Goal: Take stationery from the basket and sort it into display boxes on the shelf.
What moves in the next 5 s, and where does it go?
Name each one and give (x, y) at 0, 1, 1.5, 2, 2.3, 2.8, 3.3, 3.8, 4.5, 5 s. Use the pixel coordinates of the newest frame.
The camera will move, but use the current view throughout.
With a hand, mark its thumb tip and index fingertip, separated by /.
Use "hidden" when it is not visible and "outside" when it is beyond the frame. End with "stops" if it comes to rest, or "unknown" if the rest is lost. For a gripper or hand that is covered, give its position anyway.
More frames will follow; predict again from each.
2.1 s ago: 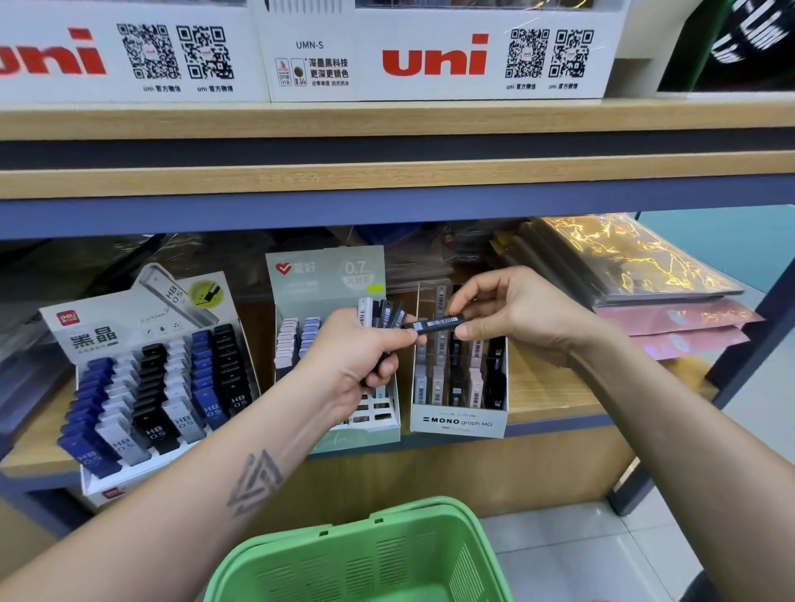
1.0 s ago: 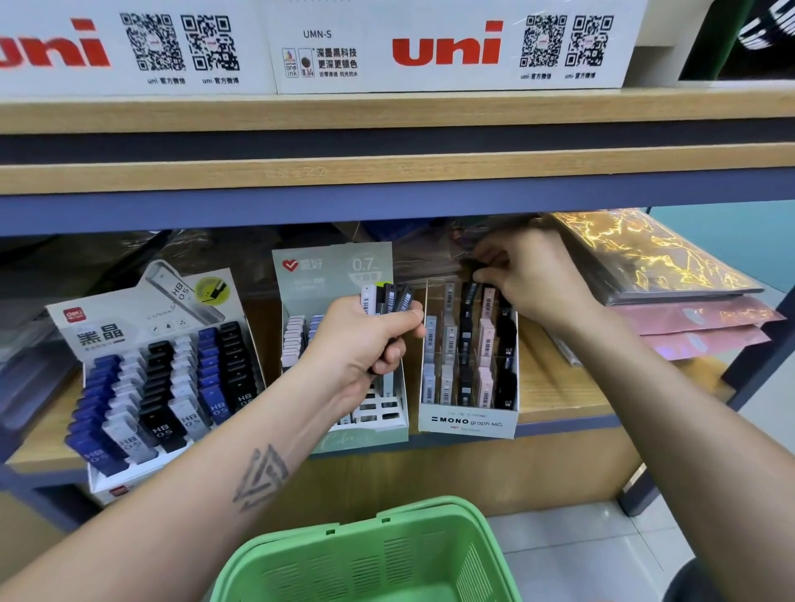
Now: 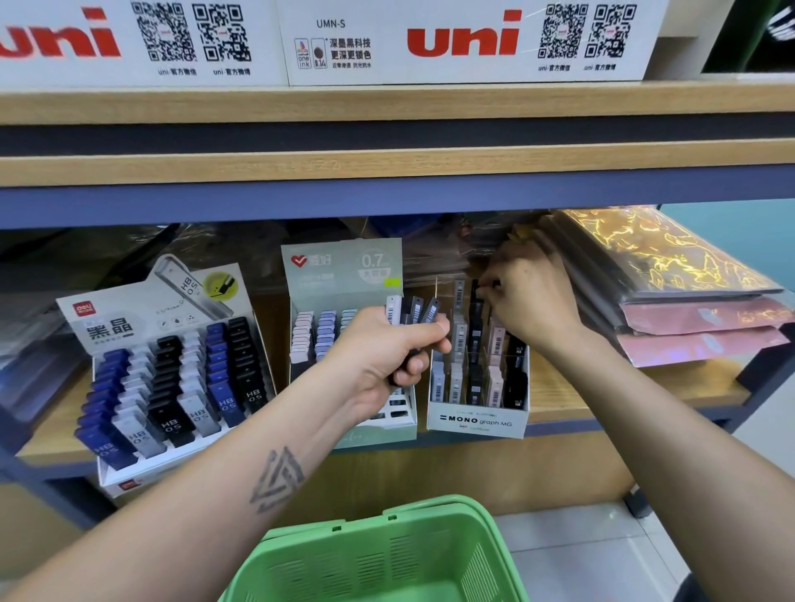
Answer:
black pencil lead case: (430, 312) (435, 330) (484, 281) (478, 293) (478, 301) hidden hidden hidden hidden hidden
black pencil lead case: (415, 310) (408, 309) (411, 304) (411, 306) (412, 309) (414, 317) (442, 313) (465, 288) (462, 290) (458, 301)
black pencil lead case: hidden hidden hidden hidden hidden hidden (388, 314) (383, 290) hidden hidden
white pencil lead case: (394, 310) (387, 307) (387, 301) (387, 304) (389, 308) (396, 311) (379, 311) (372, 289) (374, 291) (385, 307)
left hand: (445, 331)/(444, 335) (438, 319)/(435, 335) (436, 319)/(438, 325) (435, 324)/(440, 329) (438, 328)/(438, 333) (439, 347)/(449, 337) (424, 330)/(429, 333) (420, 300)/(424, 308) (417, 307)/(423, 317) (433, 332)/(432, 328)
right hand: (490, 284)/(490, 287) (440, 340)/(429, 318) (498, 265)/(490, 248) (485, 282)/(478, 270) (479, 287)/(474, 280) (431, 310)/(426, 302) (460, 297)/(452, 282) (457, 280)/(439, 250) (467, 268)/(463, 264) (470, 274)/(461, 274)

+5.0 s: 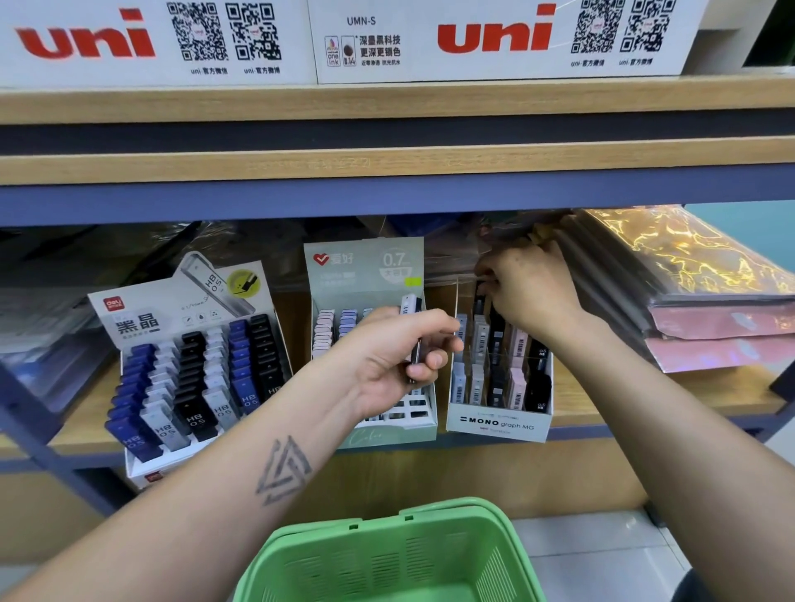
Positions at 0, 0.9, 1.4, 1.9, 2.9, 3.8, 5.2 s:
black pencil lead case: hidden (444, 326) (493, 268) (483, 297) hidden hidden hidden
white pencil lead case: (409, 307) (419, 318) (412, 307) (412, 309) (411, 342) (408, 297) (479, 297)
black pencil lead case: hidden hidden (423, 306) (423, 308) (446, 318) (453, 305) (433, 328)
left hand: (458, 333)/(455, 329) (460, 342)/(467, 338) (438, 327)/(448, 327) (435, 330)/(447, 331) (449, 338)/(467, 339) (443, 303)/(444, 311) (461, 310)/(449, 329)
right hand: (492, 275)/(483, 275) (451, 308)/(448, 309) (514, 247)/(508, 231) (490, 271)/(485, 273) (459, 307)/(458, 301) (475, 305)/(468, 302) (494, 285)/(490, 274)

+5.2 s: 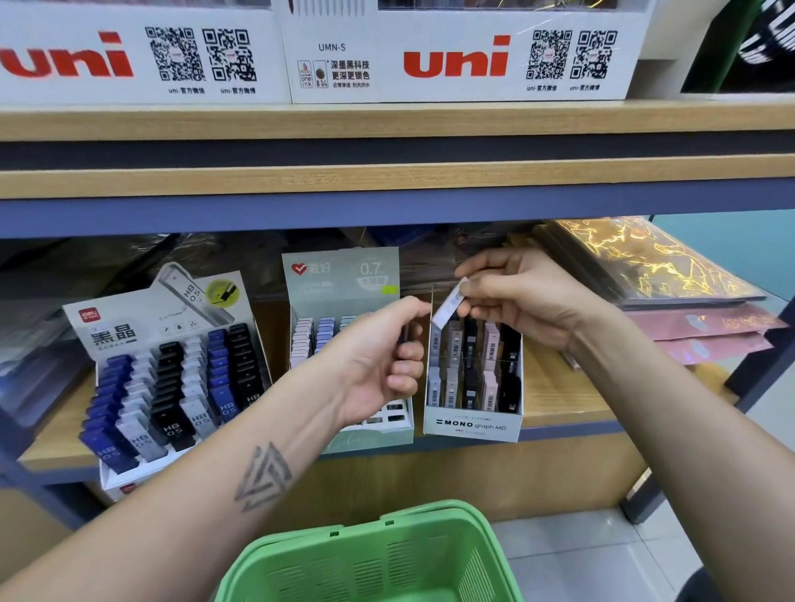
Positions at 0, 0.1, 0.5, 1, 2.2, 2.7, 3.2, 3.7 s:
white pencil lead case: (450, 303) (440, 310) (438, 312) (430, 297) (455, 305) hidden hidden hidden
black pencil lead case: (405, 333) (402, 326) (393, 307) (381, 301) (410, 321) (421, 316) (453, 283) (439, 306)
left hand: (432, 315)/(420, 334) (431, 312)/(437, 337) (419, 332)/(425, 334) (413, 322)/(424, 324) (412, 347)/(430, 338) (412, 336)/(413, 327) (426, 363)/(438, 338) (417, 393)/(421, 367)
right hand: (463, 291)/(459, 281) (459, 305)/(450, 290) (462, 317)/(450, 298) (458, 295)/(447, 273) (456, 283)/(452, 280) (436, 301)/(431, 286) (465, 264)/(460, 251) (447, 283)/(439, 285)

